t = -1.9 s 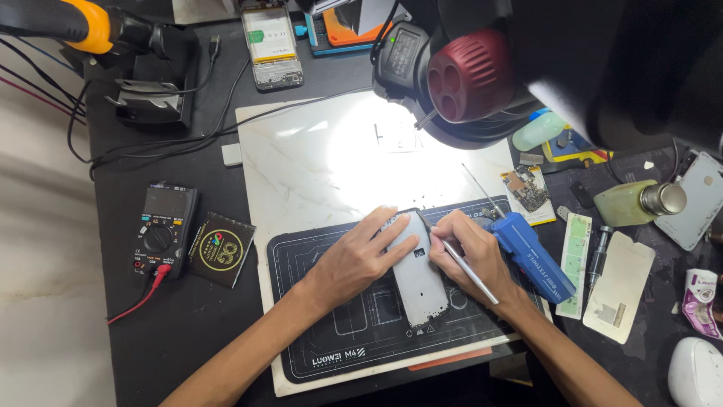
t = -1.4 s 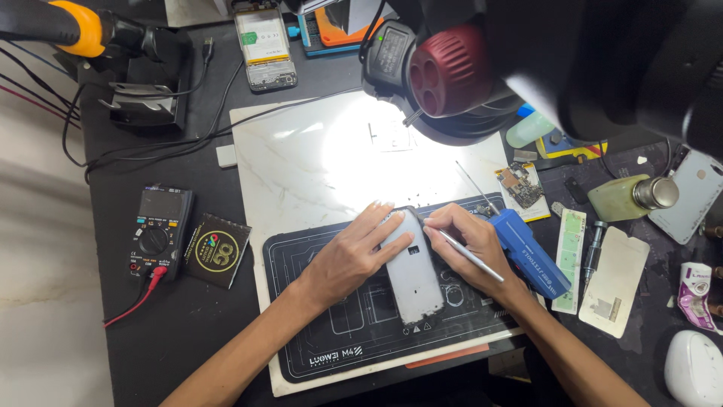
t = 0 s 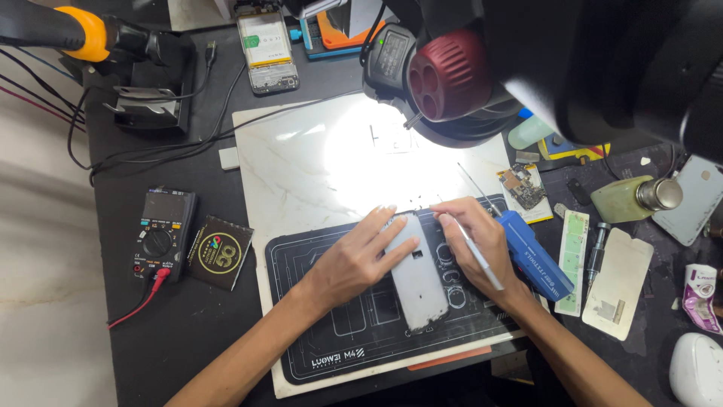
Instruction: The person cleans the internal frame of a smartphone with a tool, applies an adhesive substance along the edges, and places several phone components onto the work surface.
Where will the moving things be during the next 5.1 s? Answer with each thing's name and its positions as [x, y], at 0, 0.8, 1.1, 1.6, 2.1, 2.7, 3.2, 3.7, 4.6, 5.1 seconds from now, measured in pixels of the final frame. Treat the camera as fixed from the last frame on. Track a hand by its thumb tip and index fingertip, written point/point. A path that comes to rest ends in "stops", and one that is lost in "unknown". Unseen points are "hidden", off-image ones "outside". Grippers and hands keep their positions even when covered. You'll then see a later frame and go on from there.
grey smartphone frame: [416, 271] [413, 272] [413, 278] [412, 279] [414, 285] [415, 291] [408, 287] [385, 246] [383, 250] [377, 248]
silver precision knife: [472, 248] [438, 234] [442, 237] [442, 251] [461, 228] [470, 217] [469, 219] [482, 227] [454, 276] [448, 274]
left hand: [392, 253]/[416, 237] [404, 258]/[420, 238] [402, 258]/[421, 244] [397, 260]/[422, 247] [394, 257]/[425, 249] [399, 266]/[426, 256] [393, 254]/[416, 239] [422, 282]/[388, 207] [412, 269]/[387, 219] [411, 267]/[383, 214]
right hand: [445, 219]/[438, 212] [417, 216]/[429, 213] [422, 222]/[428, 214] [420, 231]/[430, 221] [427, 222]/[435, 224] [431, 205]/[434, 219] [440, 202]/[430, 196] [439, 218]/[452, 215] [430, 255]/[440, 250] [424, 256]/[435, 253]

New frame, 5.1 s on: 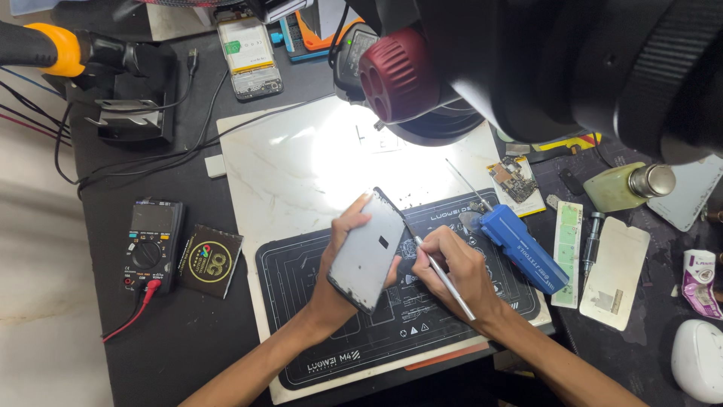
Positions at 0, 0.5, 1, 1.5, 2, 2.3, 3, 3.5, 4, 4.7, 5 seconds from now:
silver precision knife: [441, 274] [441, 267] [448, 270] [446, 271] [443, 271] [443, 271] [441, 270] [447, 270] [446, 270] [484, 254] [473, 261]
right hand: [416, 256]/[427, 253] [417, 252]/[424, 247] [421, 256]/[430, 251] [419, 256]/[429, 250] [419, 255]/[429, 249] [419, 256]/[428, 250] [417, 255]/[425, 249] [418, 254]/[428, 249] [419, 253]/[428, 248] [461, 241]/[460, 235] [442, 244]/[446, 241]

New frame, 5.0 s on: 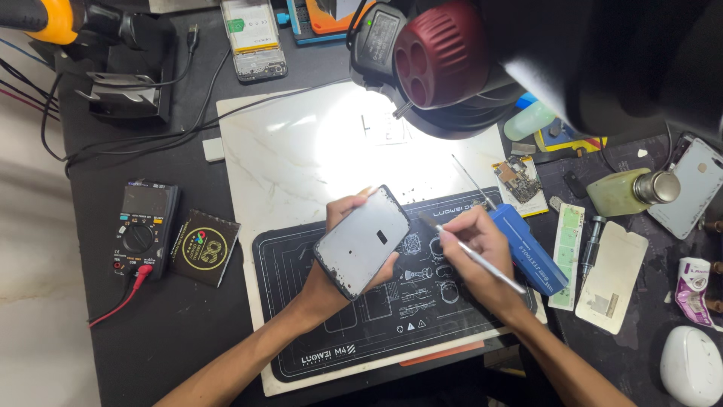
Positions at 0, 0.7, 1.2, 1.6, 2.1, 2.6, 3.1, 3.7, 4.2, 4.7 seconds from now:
grey smartphone frame: [361, 243] [370, 252] [368, 250] [360, 245] [362, 247] [364, 249] [368, 250] [357, 237] [361, 241] [374, 255]
silver precision knife: [474, 257] [460, 271] [448, 277] [453, 267] [470, 263] [477, 258] [459, 272] [448, 271] [451, 269] [448, 281]
left hand: [397, 264]/[368, 200] [401, 270]/[374, 210] [400, 268]/[372, 205] [396, 264]/[366, 206] [395, 265]/[369, 207] [398, 266]/[370, 208] [400, 269]/[373, 210] [391, 259]/[361, 201] [393, 262]/[367, 202] [400, 273]/[379, 216]
right hand: [444, 238]/[448, 236] [432, 248]/[441, 250] [422, 252]/[433, 250] [429, 246]/[432, 240] [441, 250]/[443, 238] [448, 247]/[449, 241] [431, 251]/[439, 248] [424, 255]/[432, 247] [428, 252]/[434, 245] [422, 261]/[431, 251]

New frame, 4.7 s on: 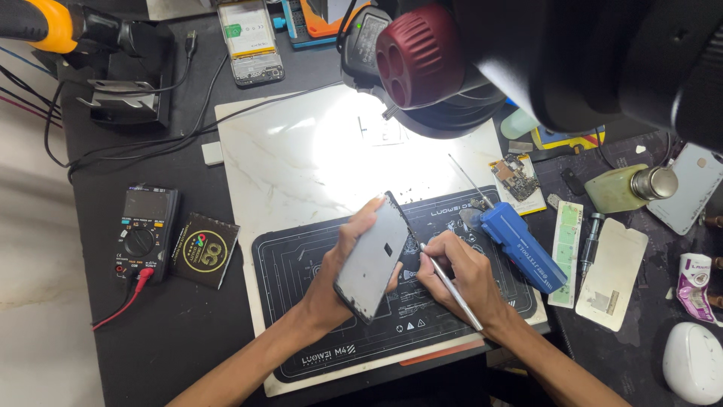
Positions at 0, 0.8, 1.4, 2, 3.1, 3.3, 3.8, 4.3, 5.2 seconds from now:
grey smartphone frame: [372, 257] [364, 251] [357, 245] stops
left hand: [399, 275]/[377, 218] [397, 269]/[367, 213] [392, 266]/[363, 204] [390, 267]/[362, 205] [388, 269]/[361, 211] stops

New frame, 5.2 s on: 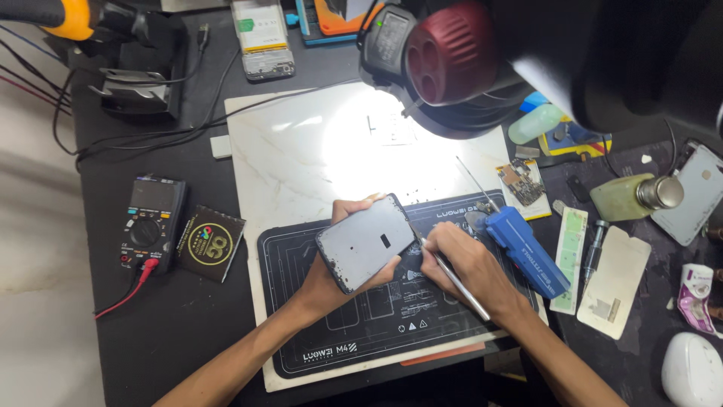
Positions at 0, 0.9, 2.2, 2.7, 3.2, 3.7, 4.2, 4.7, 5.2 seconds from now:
grey smartphone frame: [366, 244] [366, 244] [367, 245] [365, 246] [367, 248] [366, 247] [374, 259] stops
left hand: [397, 268]/[373, 208] [398, 266]/[372, 208] [399, 269]/[376, 207] [398, 269]/[375, 209] [398, 272]/[371, 214] [398, 271]/[372, 212] [408, 284]/[381, 224] stops

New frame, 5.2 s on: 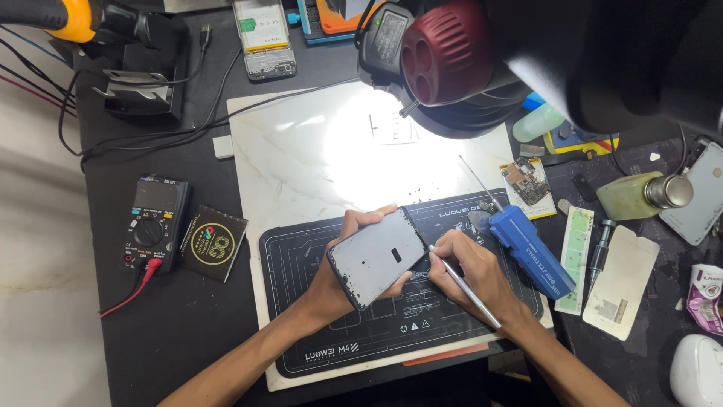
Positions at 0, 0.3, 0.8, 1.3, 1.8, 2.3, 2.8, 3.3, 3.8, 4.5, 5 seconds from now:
grey smartphone frame: [376, 258] [376, 258] [377, 259] [376, 258] [375, 256] [377, 258] [375, 259] [372, 258] [365, 247] [372, 259] [357, 236]
silver precision knife: [459, 282] [459, 284] [457, 284] [455, 283] [449, 269] [455, 270] [452, 270] [446, 267] [449, 250] [446, 264] [455, 248]
left hand: [410, 284]/[383, 221] [409, 285]/[382, 222] [410, 285]/[384, 222] [410, 285]/[382, 222] [409, 282]/[384, 223] [408, 286]/[386, 222] [408, 284]/[383, 221] [407, 282]/[380, 223] [397, 274]/[373, 221] [405, 285]/[380, 225] [383, 267]/[374, 217]
right hand: [430, 263]/[441, 256] [430, 264]/[441, 258] [428, 264]/[440, 259] [427, 266]/[438, 260] [423, 252]/[433, 247] [427, 249]/[437, 244] [424, 251]/[435, 245] [417, 245]/[427, 239] [421, 236]/[426, 231] [419, 244]/[428, 241] [427, 238]/[427, 232]

